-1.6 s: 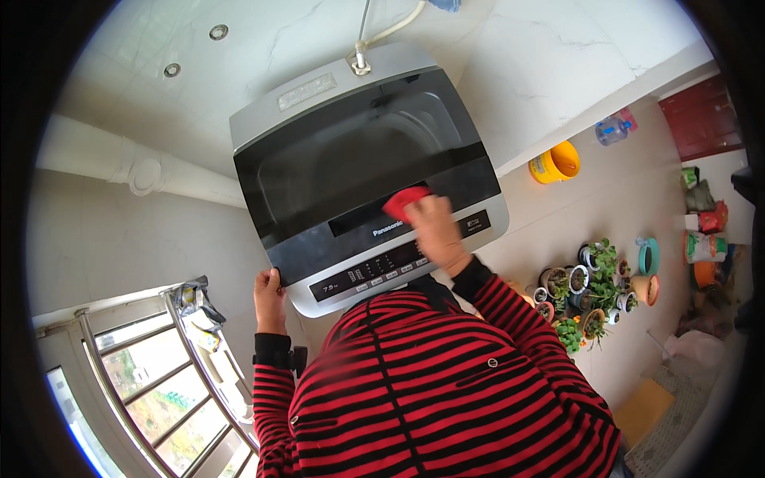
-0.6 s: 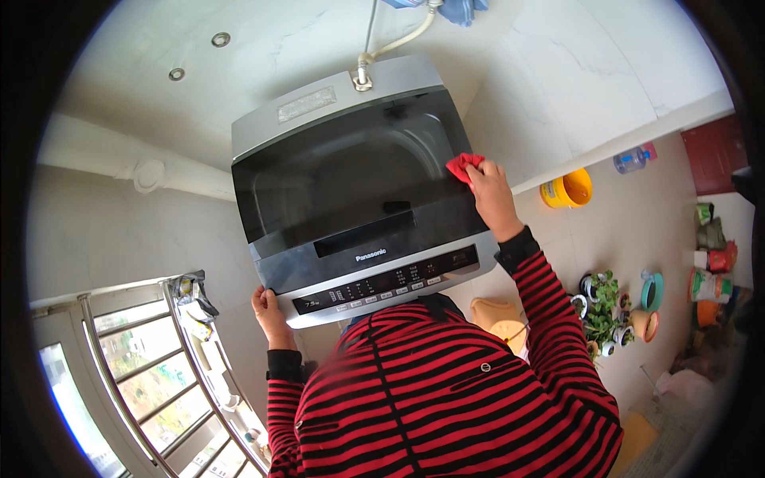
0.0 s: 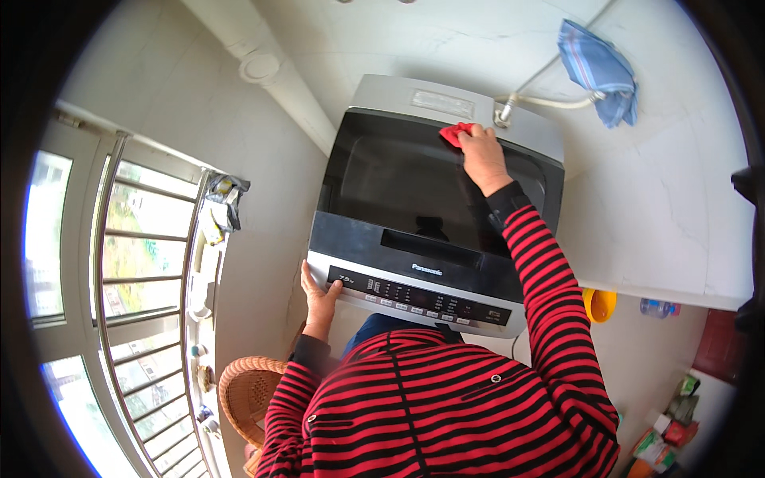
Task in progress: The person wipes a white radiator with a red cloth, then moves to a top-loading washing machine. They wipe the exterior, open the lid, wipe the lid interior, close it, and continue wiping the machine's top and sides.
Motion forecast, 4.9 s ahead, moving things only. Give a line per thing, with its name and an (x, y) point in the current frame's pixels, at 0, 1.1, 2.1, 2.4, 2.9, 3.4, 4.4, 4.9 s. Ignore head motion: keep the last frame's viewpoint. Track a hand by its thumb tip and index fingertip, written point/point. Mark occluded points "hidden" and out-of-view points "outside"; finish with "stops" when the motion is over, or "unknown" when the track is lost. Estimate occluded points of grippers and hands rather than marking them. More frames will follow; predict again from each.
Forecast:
red cloth: (455, 135) (340, 208) (397, 273) (316, 253) (449, 292) (511, 318) (387, 310) (307, 280)
left hand: (339, 283)/(302, 261) (355, 293)/(322, 269) (339, 315)/(337, 303) (351, 322)/(350, 310) (372, 337)/(370, 327) (409, 348)/(407, 340) (396, 363)/(393, 356) (359, 371)/(357, 365)
right hand: (467, 145)/(464, 140) (349, 216)/(344, 210) (407, 286)/(398, 272) (328, 263)/(324, 255) (457, 302)/(455, 294) (519, 330)/(512, 318) (400, 315)/(390, 307) (319, 282)/(314, 278)

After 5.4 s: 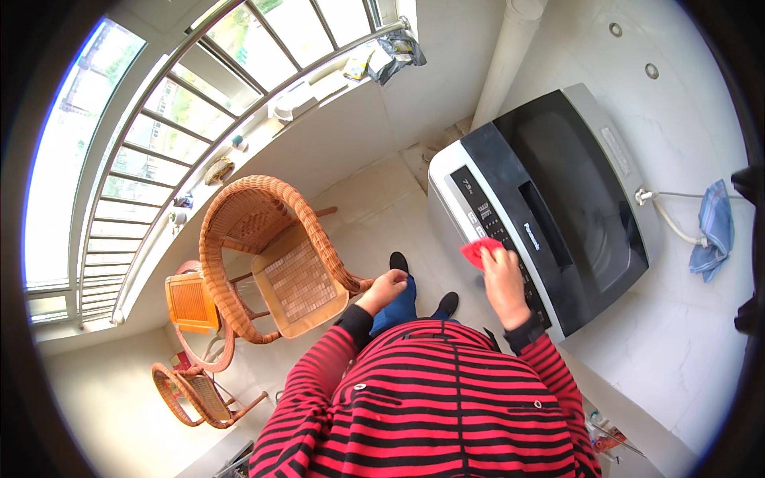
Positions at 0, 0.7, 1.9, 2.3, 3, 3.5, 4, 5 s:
red cloth: (480, 252) (542, 318) (509, 170) (502, 170) (497, 135) (496, 169) (468, 166) (577, 229)
left hand: (405, 283)/(405, 275) (436, 299)/(438, 290) (464, 217)/(469, 200) (512, 195)/(513, 166) (494, 159)/(506, 136) (480, 187)/(503, 171) (457, 189)/(478, 168) (554, 234)/(580, 230)
right hand: (489, 266)/(485, 251) (543, 332)/(545, 314) (495, 200)/(502, 176) (566, 293)/(583, 279) (553, 303)/(576, 293) unknown

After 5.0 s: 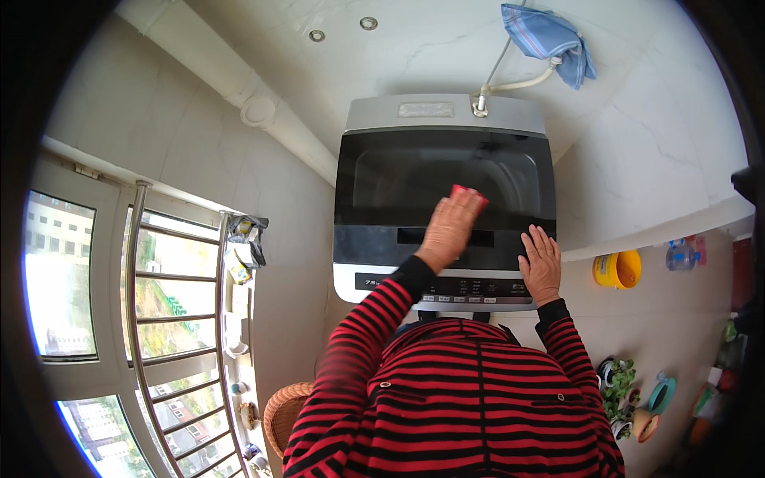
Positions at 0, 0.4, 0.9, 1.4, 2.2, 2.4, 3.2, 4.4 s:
red cloth: (470, 197) (367, 157) (381, 140) (372, 153) (403, 146) (467, 146) (437, 171) (526, 207)
left hand: (462, 222)/(472, 195) (384, 182)/(380, 157) (375, 137)/(374, 109) (374, 142)/(356, 123) (416, 148)/(399, 130) (484, 150)/(470, 126) (443, 182)/(439, 156) (543, 220)/(541, 191)
right hand: (522, 257)/(525, 234) (521, 258)/(524, 235) (522, 259)/(525, 236) (523, 259)/(526, 237) (515, 262)/(520, 238) (511, 264)/(517, 239) (511, 267)/(516, 241) (552, 267)/(548, 258)

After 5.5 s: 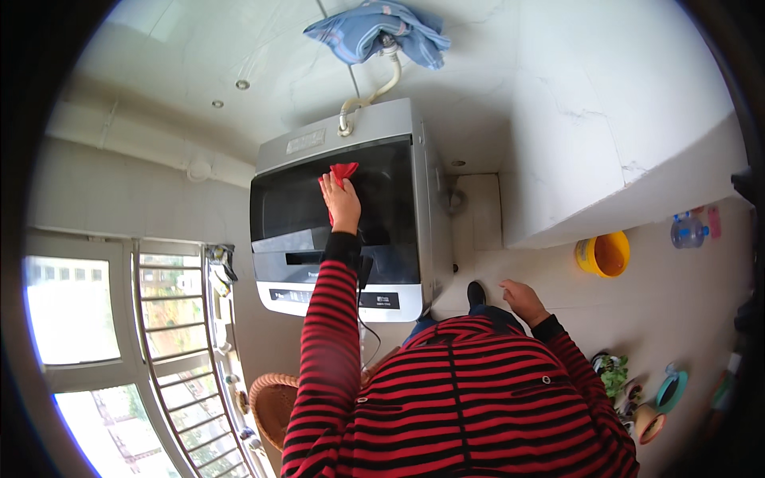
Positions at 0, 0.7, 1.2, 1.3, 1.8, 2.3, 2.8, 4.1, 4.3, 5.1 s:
red cloth: (342, 179) (386, 257) (330, 183) (336, 174) (387, 219) (389, 254) (420, 236) (426, 246) (437, 246) (429, 118)
left hand: (346, 177)/(329, 169) (401, 265)/(394, 236) (334, 190)/(322, 176) (342, 174)/(328, 161) (403, 226)/(400, 198) (383, 253)/(383, 235) (396, 226)/(420, 213) (414, 233)/(420, 217) (423, 231)/(427, 213) (362, 250)/(348, 232)
right hand: (505, 291)/(501, 284) (499, 294)/(498, 295) (508, 294)/(505, 291) (513, 299)/(510, 296) (500, 301)/(498, 301) (470, 273)/(467, 269) (442, 240)/(440, 221) (427, 244)/(431, 228) (435, 243)/(438, 229) (431, 115)/(436, 110)

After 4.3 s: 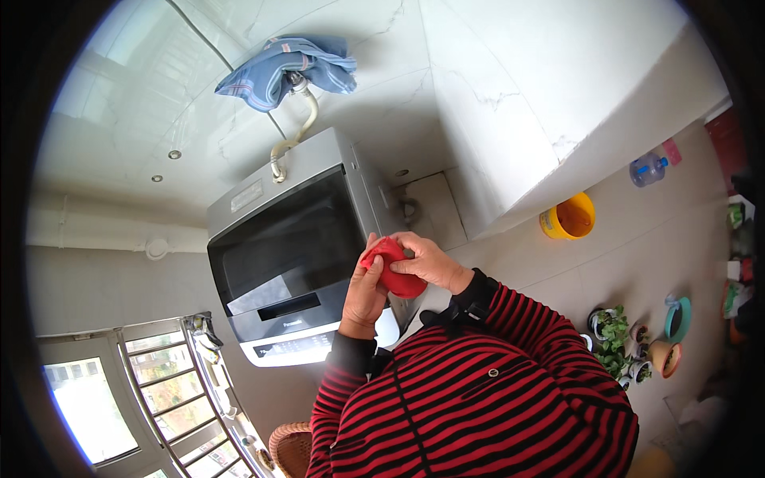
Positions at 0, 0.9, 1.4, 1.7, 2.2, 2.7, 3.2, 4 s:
red cloth: (393, 266) (358, 140) (349, 156) (366, 206) (388, 275) (411, 353) (375, 160) (395, 257)
left hand: (376, 256)/(376, 237) (327, 288)/(309, 274) (326, 287)/(307, 274) (324, 282)/(305, 270) (318, 275)/(300, 263) (318, 273)/(300, 262) (324, 286)/(306, 273) (322, 283)/(302, 270)
right hand: (391, 265)/(390, 250) (359, 137)/(363, 130) (356, 163)/(353, 156) (372, 217)/(369, 207) (396, 284)/(392, 275) (419, 346)/(411, 341) (380, 161)/(380, 150) (399, 263)/(393, 253)

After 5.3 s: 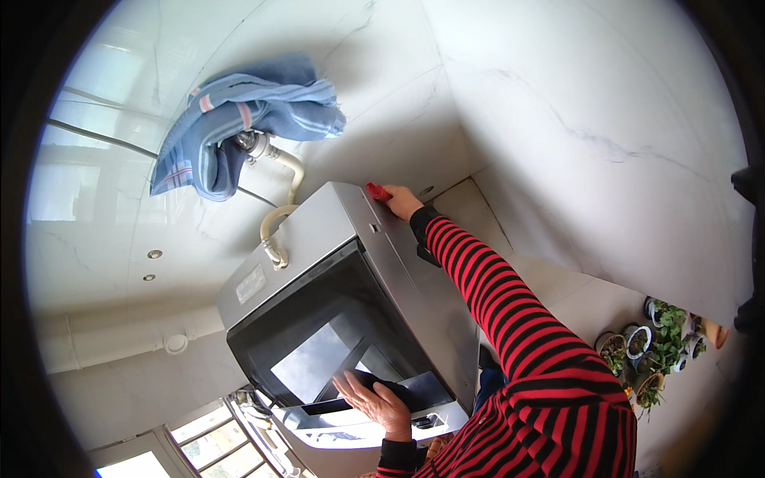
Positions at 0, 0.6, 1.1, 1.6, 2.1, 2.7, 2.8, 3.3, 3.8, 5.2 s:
red cloth: (378, 192) (463, 325) (475, 371) (366, 208) (361, 231) (475, 390) (479, 393) (376, 299) (337, 265) (392, 412)
left hand: (376, 382)/(346, 372) (369, 374)/(339, 363) (373, 364)/(342, 355) (381, 374)/(349, 364) (383, 366)/(350, 358) (384, 353)/(351, 345) (385, 352)/(352, 345) (387, 354)/(354, 347) (389, 359)/(356, 352) (453, 448)/(442, 444)
right hand: (388, 197)/(378, 187) (467, 333)/(461, 319) (477, 372)/(468, 363) (371, 202)/(364, 200) (380, 232)/(358, 222) (486, 392)/(472, 378) (489, 395)/(475, 380) (399, 297)/(384, 289) (354, 267)/(343, 267) (409, 407)/(393, 415)

